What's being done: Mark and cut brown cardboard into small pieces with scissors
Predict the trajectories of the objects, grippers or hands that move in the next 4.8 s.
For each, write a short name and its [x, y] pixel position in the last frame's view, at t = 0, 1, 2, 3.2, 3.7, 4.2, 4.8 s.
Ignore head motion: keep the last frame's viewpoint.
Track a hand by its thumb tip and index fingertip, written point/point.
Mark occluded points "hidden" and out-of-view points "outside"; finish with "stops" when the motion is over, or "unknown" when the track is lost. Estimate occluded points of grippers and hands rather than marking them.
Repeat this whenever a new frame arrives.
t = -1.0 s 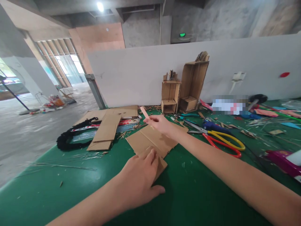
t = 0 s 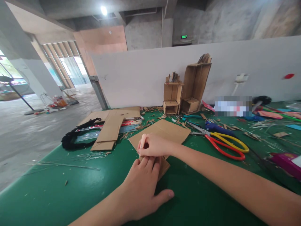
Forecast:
small cardboard template: [163, 166] [157, 166] [159, 166] [150, 119] stops
pale marker pen: [142, 143] [152, 137] [160, 140] [186, 138] [207, 122] [189, 125] [180, 129]
small marker cap: [174, 120] [174, 120] [174, 120] [174, 120] [172, 119] [170, 118] [168, 123]
left hand: [174, 191]/[162, 157] [170, 190]/[161, 157] [169, 188]/[161, 158] [148, 126]/[148, 124] [179, 123]/[181, 121] [172, 118]/[171, 116] [167, 125]/[170, 123]
right hand: [142, 152]/[143, 156] [152, 141]/[152, 145] [156, 142]/[158, 147] [179, 136]/[176, 134] [199, 122]/[202, 117] [189, 125]/[184, 126] [184, 131]/[179, 132]

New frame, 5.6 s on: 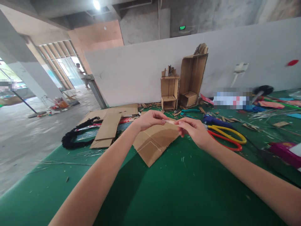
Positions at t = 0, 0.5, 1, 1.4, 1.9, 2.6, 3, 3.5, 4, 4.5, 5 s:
large brown cardboard sheet: [155, 139] [155, 139] [155, 139] [159, 137] [143, 101] [146, 97] [147, 100] [149, 101] [156, 103] [155, 104] [157, 102]
pale marker pen: [173, 122] [177, 114] [174, 116] stops
scissors with red and yellow handles: [217, 134] [217, 134] [217, 134] [210, 130] [203, 124] [190, 115] [185, 118] [193, 115] [198, 118] [198, 117] [200, 113]
left hand: [165, 123]/[168, 120] [159, 121]/[160, 115] unknown
right hand: [179, 122]/[176, 125] [181, 115]/[182, 116] [186, 118]/[183, 118] [217, 135]/[214, 134] [207, 129]/[213, 128] [181, 122]/[183, 125] [177, 128]/[184, 130] [179, 127]/[186, 127] [182, 127]/[187, 128] [183, 127]/[188, 128] [183, 123]/[187, 125]

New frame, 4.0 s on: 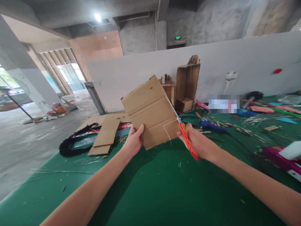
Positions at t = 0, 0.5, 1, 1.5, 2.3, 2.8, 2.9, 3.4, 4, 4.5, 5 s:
large brown cardboard sheet: [151, 113] [151, 113] [153, 113] [147, 114] [150, 119] [153, 120] [152, 120] [132, 107] [129, 107] stops
scissors with red and yellow handles: [183, 129] [184, 128] [184, 126] [181, 125] [181, 127] [179, 127] [177, 127] [181, 128] [180, 130] [179, 132] [180, 133]
left hand: [144, 125]/[143, 120] [144, 125]/[142, 120] [145, 126]/[143, 119] [140, 125]/[138, 121] [144, 124]/[144, 121] [144, 125]/[144, 122] [145, 125]/[145, 123] [128, 115]/[126, 113] [124, 114]/[122, 113] [124, 115]/[122, 113] [122, 116]/[126, 115]
right hand: [178, 133]/[183, 134] [179, 133]/[184, 133] [178, 129]/[183, 130] [174, 131]/[181, 132] [174, 128]/[180, 132] [174, 126]/[179, 130] [174, 126]/[177, 129] [178, 129]/[182, 130] [178, 131]/[182, 137] [180, 132]/[181, 140] [185, 133]/[178, 142]

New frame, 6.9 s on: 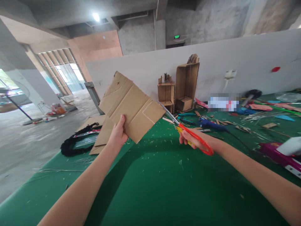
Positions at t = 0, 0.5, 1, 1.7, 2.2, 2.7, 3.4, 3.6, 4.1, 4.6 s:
large brown cardboard sheet: [130, 107] [134, 108] [138, 110] [123, 107] [133, 106] [133, 107] stops
left hand: [125, 115]/[124, 113] [128, 116]/[127, 114] [131, 117]/[130, 115] [125, 117]/[124, 113] [132, 118]/[130, 113] [132, 118]/[130, 114] [132, 118]/[131, 114] [133, 118]/[132, 114] stops
right hand: [180, 132]/[183, 142] [179, 131]/[183, 140] [177, 132]/[184, 139] [182, 134]/[184, 138] [179, 137]/[186, 140] stops

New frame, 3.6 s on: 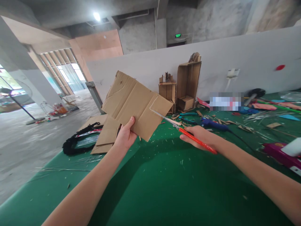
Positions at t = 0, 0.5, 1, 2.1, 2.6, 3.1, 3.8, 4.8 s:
large brown cardboard sheet: [135, 105] [134, 105] [136, 106] [137, 104] [132, 97] [109, 75] [166, 121] [128, 99]
scissors with red and yellow handles: [183, 131] [183, 132] [183, 132] [182, 133] [177, 132] [186, 123] [206, 115] [185, 126]
left hand: [133, 118]/[132, 113] [134, 119]/[132, 114] [135, 119]/[134, 115] [136, 118]/[134, 114] [129, 111]/[128, 109] [108, 89]/[106, 84] [143, 116]/[140, 116] [138, 123]/[134, 120]
right hand: [179, 137]/[187, 139] [179, 139]/[187, 141] [178, 138]/[188, 141] [178, 137]/[187, 141] [173, 140]/[184, 142] [183, 125]/[179, 133] [185, 118]/[187, 119] [182, 133]/[189, 133]

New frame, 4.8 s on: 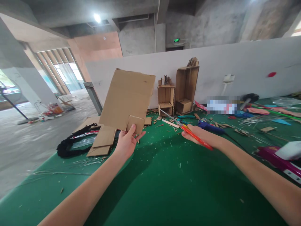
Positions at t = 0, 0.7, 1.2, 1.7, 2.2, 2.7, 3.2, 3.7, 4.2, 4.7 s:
large brown cardboard sheet: [128, 100] [145, 99] [146, 100] [148, 100] [148, 101] [149, 100] [149, 101] [145, 129] stops
scissors with red and yellow handles: [184, 129] [178, 137] [178, 137] [177, 138] [177, 138] [178, 139] [177, 139] [177, 139] [185, 125] [181, 129]
small cardboard square with white outline: hidden hidden hidden hidden hidden hidden hidden [148, 135] [171, 159] [164, 141]
left hand: [137, 125]/[134, 122] [146, 129]/[144, 123] [146, 129]/[146, 123] [147, 131]/[147, 124] [148, 131]/[148, 125] [149, 132]/[149, 126] [149, 133]/[148, 128] [144, 130]/[143, 127] [167, 147]/[166, 143] [163, 138]/[160, 137]
right hand: [181, 136]/[188, 135] [176, 144]/[180, 142] [175, 143]/[179, 141] [174, 145]/[181, 144] [174, 144]/[182, 145] [173, 144]/[182, 144] [173, 144]/[181, 144] [173, 145]/[184, 145] [180, 126]/[178, 132] [172, 140]/[175, 139]

